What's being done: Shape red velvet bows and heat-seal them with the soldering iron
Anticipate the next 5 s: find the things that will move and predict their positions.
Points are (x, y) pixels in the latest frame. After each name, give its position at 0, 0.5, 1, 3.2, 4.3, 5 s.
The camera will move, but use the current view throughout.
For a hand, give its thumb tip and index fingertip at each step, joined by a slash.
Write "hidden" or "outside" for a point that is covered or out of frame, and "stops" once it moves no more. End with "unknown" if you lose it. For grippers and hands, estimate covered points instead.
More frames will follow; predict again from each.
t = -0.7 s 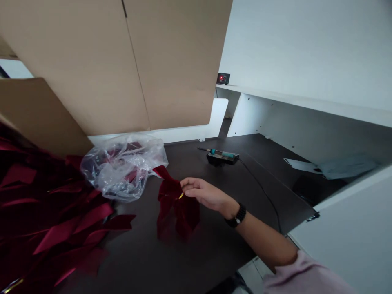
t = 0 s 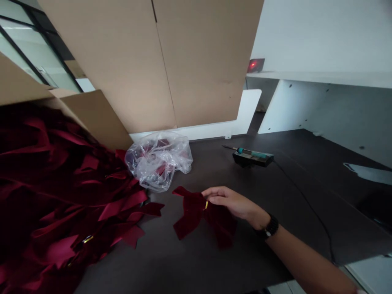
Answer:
red velvet bow with gold tie: (205, 212) (202, 222) (196, 212) stops
clear plastic bag of ribbon pieces: (159, 160) (159, 160) (159, 160) (140, 158) (144, 159) (172, 162)
bunch of short red velvet strips: hidden hidden hidden (148, 155) (144, 158) (177, 123)
right hand: (208, 202)/(200, 197) (203, 211)/(196, 210) (200, 191)/(192, 186) (145, 168)/(148, 151) (152, 156)/(148, 155) (184, 131)/(185, 131)

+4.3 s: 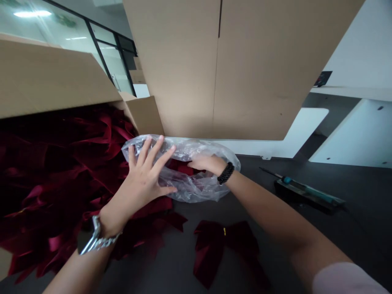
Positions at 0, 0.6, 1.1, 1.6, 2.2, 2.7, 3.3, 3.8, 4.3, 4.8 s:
clear plastic bag of ribbon pieces: (183, 168) (203, 172) (183, 153) (185, 162) (172, 152) (174, 154) (181, 160) stops
bunch of short red velvet strips: (183, 167) (240, 145) (215, 164) (214, 163) (213, 162) (215, 176) stops
single short red velvet strip: hidden hidden hidden hidden hidden (218, 173) (221, 170) (231, 210) (234, 228) (233, 229)
left hand: (175, 183)/(174, 147) (199, 184)/(207, 176) (182, 157)/(184, 155) (216, 176)/(220, 173) (185, 157)/(185, 157) (198, 164)/(197, 162) (213, 177)/(216, 176) (230, 211)/(224, 202) (229, 237)/(230, 226) (233, 240)/(232, 235)
right hand: (188, 164)/(184, 162) (235, 150)/(235, 149) (215, 162)/(220, 154) unknown

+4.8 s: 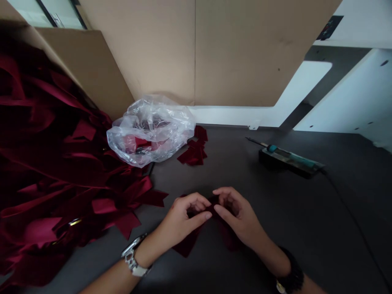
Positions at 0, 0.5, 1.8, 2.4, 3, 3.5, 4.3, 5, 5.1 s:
red velvet bow with gold tie: (207, 220) (207, 220) (207, 220) (207, 220) (207, 220) (206, 208) (206, 200) (206, 207) (206, 208)
single short red velvet strip: (213, 203) (211, 205) (219, 203) (218, 204) (221, 201) (215, 198) (219, 196) (214, 198) (214, 198)
left hand: (212, 214)/(210, 208) (210, 210)/(208, 209) (212, 209)/(215, 219) (218, 215)/(209, 228) (218, 222)/(212, 238) (200, 209)/(206, 209) (214, 207)/(208, 202) (203, 199)/(199, 205) (204, 200)/(199, 206)
right hand: (214, 207)/(212, 196) (216, 200)/(214, 198) (214, 210)/(214, 214) (223, 195)/(228, 206) (218, 201)/(221, 206) (211, 198)/(211, 202) (215, 199)/(214, 202) (215, 201)/(218, 202) (216, 202)/(220, 203)

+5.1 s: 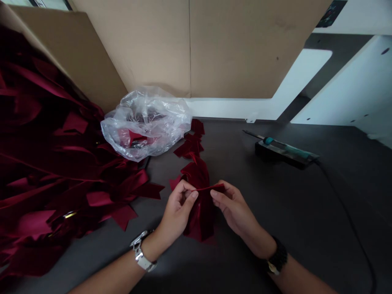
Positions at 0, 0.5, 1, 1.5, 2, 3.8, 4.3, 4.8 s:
red velvet bow with gold tie: (200, 198) (203, 203) (205, 200) (203, 200) (202, 197) (217, 216) (205, 210) (216, 199)
single short red velvet strip: (209, 189) (209, 191) (209, 192) (206, 194) (206, 195) hidden (212, 204) (218, 194)
left hand: (198, 191)/(195, 197) (201, 190)/(199, 193) (204, 195)/(198, 196) (201, 192)/(194, 195) (206, 195)/(199, 198) (209, 229)/(210, 230) (176, 267)/(184, 256) (218, 196)/(219, 192)
right hand: (211, 193)/(215, 194) (215, 196)/(218, 196) (215, 194)/(218, 195) (209, 196)/(219, 201) (207, 195)/(214, 203) (206, 226)/(200, 217) (216, 204)/(219, 202) (219, 195)/(221, 198)

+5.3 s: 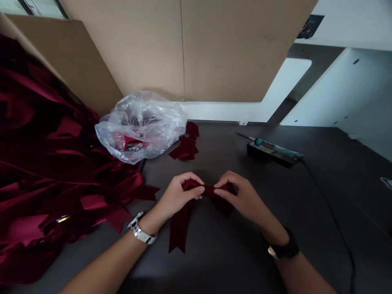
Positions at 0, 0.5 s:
left hand: (208, 188)/(204, 185) (207, 194)/(208, 192)
right hand: (213, 188)/(215, 190) (209, 196)/(210, 192)

